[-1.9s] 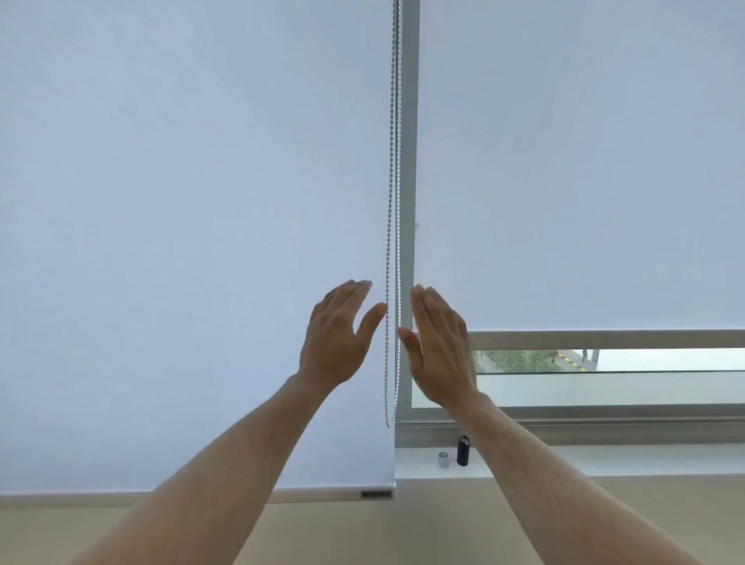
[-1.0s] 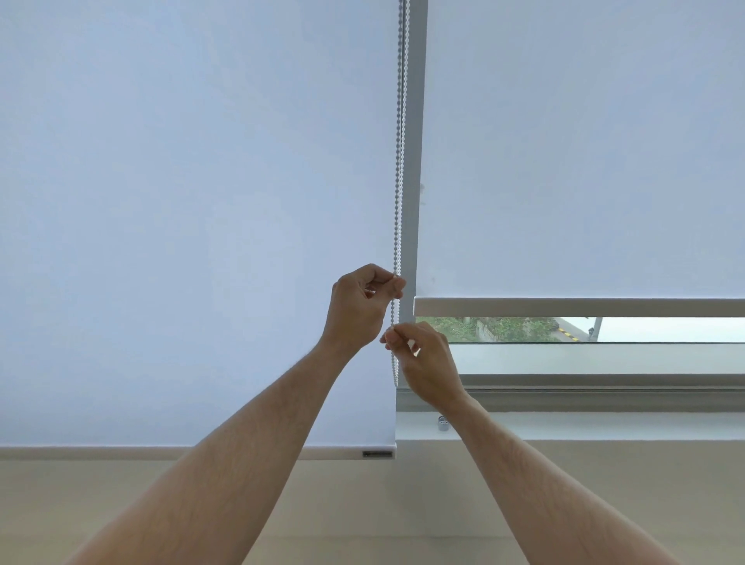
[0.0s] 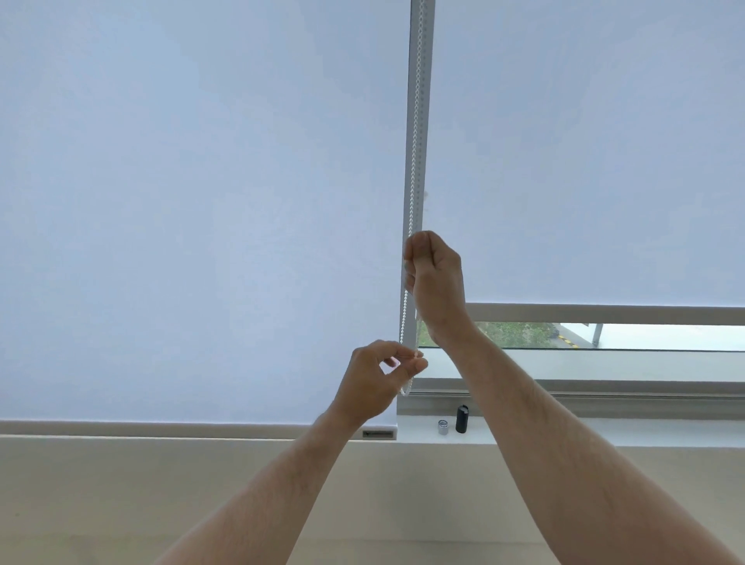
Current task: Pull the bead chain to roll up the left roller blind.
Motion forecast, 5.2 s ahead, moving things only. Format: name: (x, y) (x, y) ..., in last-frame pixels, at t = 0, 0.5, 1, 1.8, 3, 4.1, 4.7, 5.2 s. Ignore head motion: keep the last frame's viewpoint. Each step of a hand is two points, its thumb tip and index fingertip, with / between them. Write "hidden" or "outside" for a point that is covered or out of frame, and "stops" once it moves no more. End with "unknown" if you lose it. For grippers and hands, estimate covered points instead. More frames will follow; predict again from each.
white bead chain: (412, 221) (411, 220) (404, 211) (415, 185) (415, 159) (417, 135) (416, 144) (421, 127)
white roller blind with labelled bottom bar: (203, 217) (203, 197) (196, 186) (191, 149) (185, 95) (173, 30) (165, 4) outside
left hand: (421, 355)/(420, 357) (400, 246)/(409, 241) (402, 262)/(405, 268) (391, 270)/(400, 270) (414, 267)/(420, 274) (421, 175)/(424, 187) (425, 237)/(428, 249) (387, 201)/(402, 216)
right hand: (418, 252)/(406, 262) (411, 301)/(402, 322) (434, 270)/(405, 278) (418, 229)/(404, 239) (430, 152)/(406, 167) (411, 263)/(398, 280) (428, 111)/(404, 135) (421, 145)/(406, 171)

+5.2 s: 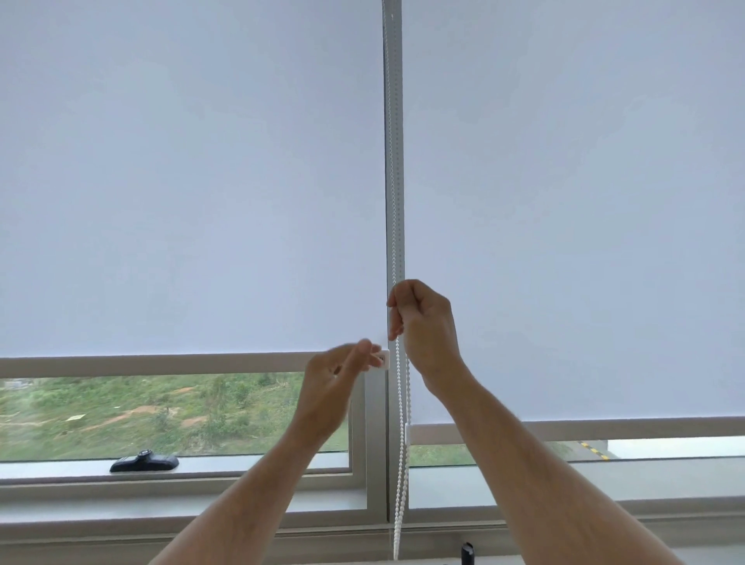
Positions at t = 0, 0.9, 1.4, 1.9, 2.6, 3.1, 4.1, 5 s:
white bead chain: (398, 274) (387, 245) (394, 209) (394, 218) (392, 201) (393, 183) (394, 171) (397, 134)
white roller blind with labelled bottom bar: (193, 185) (161, 127) (148, 93) (154, 77) (140, 44) (125, 10) outside outside
left hand: (371, 338)/(386, 348) (389, 286)/(392, 295) (396, 354)/(402, 366) (369, 292)/(385, 312) (381, 251)/(387, 259) (392, 311)/(400, 324) (394, 211)/(402, 220) (406, 295)/(405, 311)
right hand: (399, 288)/(387, 311) (430, 282)/(392, 290) (390, 228)/(372, 242) (394, 260)/(379, 284) (417, 289)/(377, 313) (389, 196)/(368, 211) (386, 290)/(378, 321) (406, 184)/(386, 193)

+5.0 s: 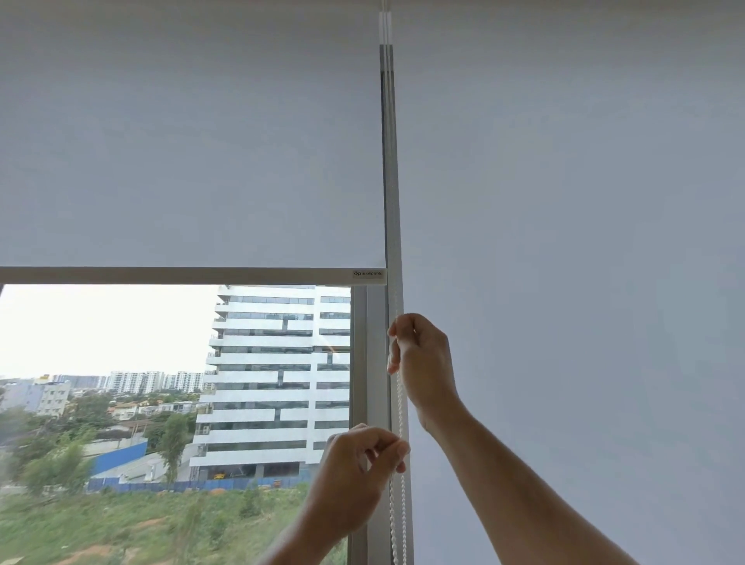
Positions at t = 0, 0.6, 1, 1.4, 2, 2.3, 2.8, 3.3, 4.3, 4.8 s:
white bead chain: (397, 291) (385, 302) (387, 306) (387, 299) (398, 283) (393, 272) (388, 265) (394, 266) (391, 251) (398, 257)
white roller blind with labelled bottom bar: (191, 142) (206, 142) (203, 136) (196, 124) (185, 92) (178, 72) (164, 55) (162, 40) (179, 15) (187, 20)
left hand: (409, 442)/(409, 458) (387, 335)/(397, 350) (392, 356)/(399, 369) (404, 394)/(409, 410) (368, 348)/(386, 368) (395, 287)/(403, 297) (397, 315)/(400, 324) (411, 370)/(407, 380) (394, 278)/(399, 296) (412, 330)/(412, 348)
right hand: (406, 330)/(388, 341) (390, 403)/(382, 428) (394, 416)/(372, 443) (405, 316)/(386, 331) (400, 331)/(383, 352) (400, 367)/(385, 392) (423, 346)/(382, 378) (405, 255)/(380, 273) (385, 353)/(371, 379) (427, 259)/(401, 287)

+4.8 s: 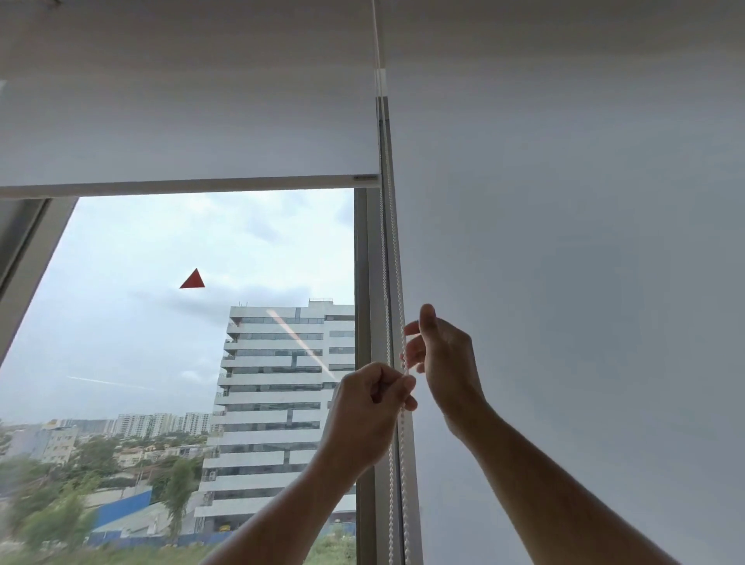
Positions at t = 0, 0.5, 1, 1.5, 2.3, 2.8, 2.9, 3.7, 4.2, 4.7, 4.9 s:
white bead chain: (396, 303) (391, 288) (388, 279) (392, 283) (385, 281) (384, 270) (386, 272) (393, 276) (385, 269) (384, 273) (386, 287)
white roller blind with labelled bottom bar: (189, 97) (176, 86) (185, 81) (170, 63) (170, 57) (167, 49) (166, 50) (176, 49) (175, 42) (175, 43) (182, 51)
left hand: (413, 378)/(413, 397) (380, 379)/(399, 405) (387, 292)/(396, 308) (405, 347)/(406, 359) (364, 328)/(388, 358) (388, 315)/(395, 328) (393, 324)/(397, 336) (379, 354)/(398, 377) (399, 323)/(403, 340) (400, 357)/(401, 375) (400, 364)/(404, 374)
right hand: (425, 304)/(400, 333) (399, 319)/(383, 335) (383, 359)/(367, 382) (420, 304)/(392, 332) (387, 330)/(368, 357) (384, 361)/(366, 394) (407, 331)/(381, 370) (402, 309)/(384, 333) (389, 364)/(379, 396) (390, 399)/(375, 427) (392, 392)/(376, 421)

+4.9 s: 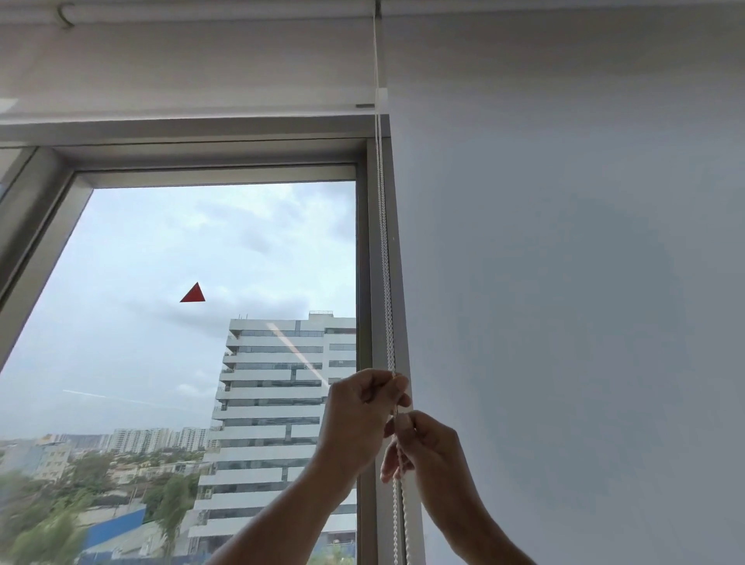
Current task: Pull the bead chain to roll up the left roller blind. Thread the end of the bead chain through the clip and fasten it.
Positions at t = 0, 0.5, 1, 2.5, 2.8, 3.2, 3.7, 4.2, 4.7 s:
white bead chain: (389, 303) (391, 380) (401, 500) outside outside outside outside outside outside
left hand: (404, 382)/(408, 393) (399, 459)/(403, 454) outside outside outside outside outside outside outside
right hand: (396, 412)/(379, 443) (414, 463)/(400, 490) outside outside outside outside outside outside outside

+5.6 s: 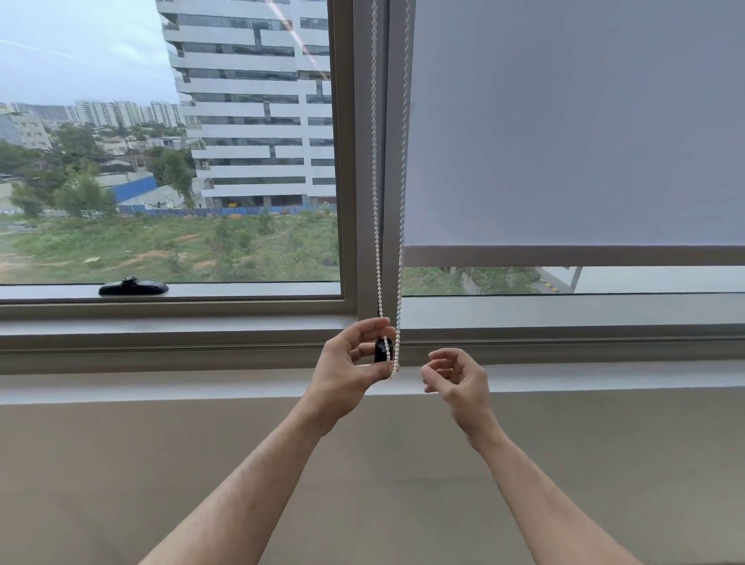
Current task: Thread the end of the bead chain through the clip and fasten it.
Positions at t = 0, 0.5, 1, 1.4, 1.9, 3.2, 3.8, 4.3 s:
white bead chain: (390, 210) (385, 215) (384, 213) (378, 210) (390, 202) (389, 187) (389, 187) (381, 191)
black clip body: (383, 353) (377, 342) (372, 344) (368, 347) (377, 358) (374, 369) stops
small silver clip insert: (429, 377) (429, 377) (431, 376) (409, 357) (399, 327) (377, 340) stops
left hand: (396, 368)/(391, 323) (388, 359)/(385, 314) (380, 362)/(380, 317) (380, 364)/(378, 320) (389, 369)/(386, 326) stops
right hand: (421, 371)/(429, 360) (430, 382)/(440, 370) (430, 381)/(429, 373) (407, 364)/(411, 356) (394, 339)/(396, 320) (385, 343)/(386, 342) stops

